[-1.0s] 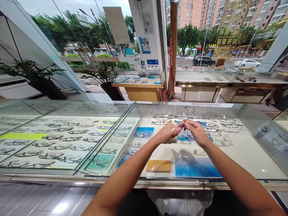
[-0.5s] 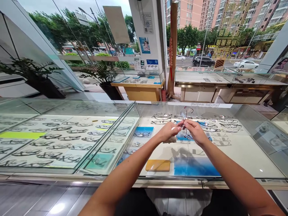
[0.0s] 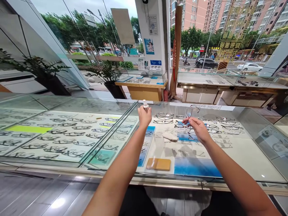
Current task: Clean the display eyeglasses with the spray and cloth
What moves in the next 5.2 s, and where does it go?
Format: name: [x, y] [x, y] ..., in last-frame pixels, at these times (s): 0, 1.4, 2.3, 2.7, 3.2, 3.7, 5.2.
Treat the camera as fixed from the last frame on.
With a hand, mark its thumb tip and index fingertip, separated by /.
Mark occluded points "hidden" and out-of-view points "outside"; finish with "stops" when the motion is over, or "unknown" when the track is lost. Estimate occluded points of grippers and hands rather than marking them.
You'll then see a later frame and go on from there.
beige cleaning cloth: [170, 137] [170, 137] [170, 137] [171, 136] [181, 123] [185, 124] [188, 127]
left hand: [150, 108]/[148, 108] [174, 119]/[171, 121] [174, 134]/[167, 132] [171, 136]/[169, 135] [180, 121]/[180, 120] [181, 123]/[183, 120] [186, 128]/[188, 133]

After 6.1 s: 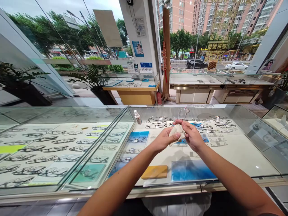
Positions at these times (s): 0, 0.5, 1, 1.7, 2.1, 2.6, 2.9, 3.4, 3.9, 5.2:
thin metal eyeglasses with red temples: [181, 121] [180, 123] [181, 124] [183, 120] [176, 126] [176, 128] [175, 130] [174, 129] [175, 130] [186, 120]
beige cleaning cloth: [177, 132] [176, 132] [177, 134] [176, 129] [170, 125] [170, 126] [169, 127] [169, 127] [170, 126] [175, 164]
left hand: [182, 134]/[183, 135] [181, 130]/[179, 135] [182, 133]/[185, 136] [175, 124]/[176, 133] [170, 118]/[173, 127] [176, 126]/[174, 127] [178, 127]/[175, 130] [171, 119]/[172, 129] [178, 127]/[176, 128] [185, 164]/[179, 158]
right hand: [181, 122]/[174, 121] [180, 125]/[169, 125] [180, 124]/[176, 126] [185, 120]/[180, 122] [176, 128]/[174, 135] [176, 129]/[177, 137] [174, 131]/[174, 141] [174, 130]/[173, 139] [175, 131]/[175, 139] [186, 119]/[185, 125]

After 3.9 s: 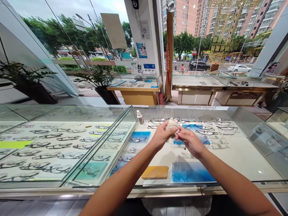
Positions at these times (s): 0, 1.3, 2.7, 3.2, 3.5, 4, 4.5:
thin metal eyeglasses with red temples: [177, 131] [187, 121] [178, 128] [180, 132] [182, 133] [184, 135] [186, 141]
beige cleaning cloth: [172, 127] [176, 165] [178, 167] stops
left hand: [179, 128]/[177, 129] [185, 166]/[179, 159] [167, 123]/[166, 126] [171, 128]/[168, 128] [175, 134]/[174, 134] [178, 135]/[176, 137] [178, 138]/[176, 142]
right hand: [176, 131]/[177, 140] [188, 120]/[187, 127] [181, 132]/[182, 141] [189, 139]/[190, 147] [192, 142]/[197, 151] [194, 142]/[198, 151] [197, 138]/[193, 159]

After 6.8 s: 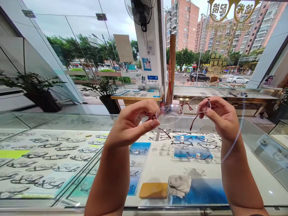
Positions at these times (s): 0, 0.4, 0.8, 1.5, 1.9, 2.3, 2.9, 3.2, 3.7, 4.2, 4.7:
thin metal eyeglasses with red temples: [184, 107] [182, 104] [176, 102] [178, 101] [180, 102] [183, 100] stops
left hand: [164, 121]/[152, 123] [159, 110]/[149, 113] [156, 99]/[148, 102] [159, 99]/[151, 102] [161, 99]/[153, 102] [161, 103]/[152, 102] [171, 108]/[165, 94] [171, 108]/[163, 92] [175, 108]/[168, 92] [173, 107]/[161, 92] [175, 108]/[163, 93]
right hand: [202, 108]/[201, 106] [202, 110]/[200, 109] [202, 114]/[199, 111] [204, 113]/[201, 105] [207, 106]/[202, 109] [209, 103]/[204, 106] [207, 103]/[202, 107] [205, 101]/[202, 102] [211, 103]/[205, 101] [207, 100]/[203, 96] [206, 100]/[203, 96]

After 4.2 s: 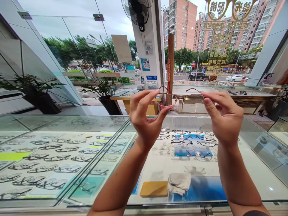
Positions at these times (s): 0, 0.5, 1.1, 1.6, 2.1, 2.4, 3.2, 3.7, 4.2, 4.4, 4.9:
thin metal eyeglasses with red temples: [181, 98] [180, 99] [180, 98] [181, 98] [180, 98] [180, 99] [178, 98] [176, 100] [175, 99] [177, 109] [179, 121]
left hand: [172, 106]/[159, 91] [173, 107]/[162, 92] [174, 107]/[162, 91] [174, 106]/[165, 93] [172, 105]/[165, 93] [172, 106]/[166, 92] [171, 105]/[161, 90] [171, 105]/[158, 88] [168, 103]/[158, 90] [166, 104]/[169, 97] [174, 113]/[179, 115]
right hand: [205, 99]/[200, 94] [204, 98]/[201, 94] [203, 97]/[200, 96] [203, 96]/[198, 97] [202, 96]/[198, 98] [201, 100]/[198, 99] [196, 97]/[193, 96] [193, 99]/[190, 99] [196, 99]/[192, 103] [188, 115]/[184, 97] [178, 123]/[173, 112]

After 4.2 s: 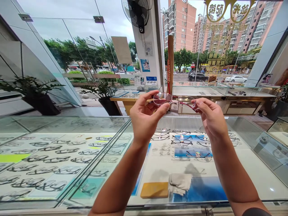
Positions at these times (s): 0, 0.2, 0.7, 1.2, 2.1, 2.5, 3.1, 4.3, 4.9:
thin metal eyeglasses with red temples: [175, 100] [177, 109] [180, 122] [177, 127] [147, 124] [149, 125] hidden hidden hidden
black-framed eyeglasses: hidden hidden hidden hidden hidden hidden [160, 134] [172, 132] [175, 136]
left hand: [168, 104]/[159, 91] [166, 104]/[169, 98] [175, 113]/[179, 116] [176, 120]/[178, 127] [149, 122]/[148, 125] [152, 123]/[151, 126] [160, 135]/[160, 134] [170, 131]/[169, 132] [176, 137]/[174, 137]
right hand: [196, 100]/[192, 103] [188, 115]/[184, 98] [179, 123]/[173, 112] [179, 128]/[175, 127] [163, 137]/[163, 139] [162, 138]/[163, 140] [165, 135]/[162, 135] [176, 137]/[178, 141] [177, 138]/[178, 140]

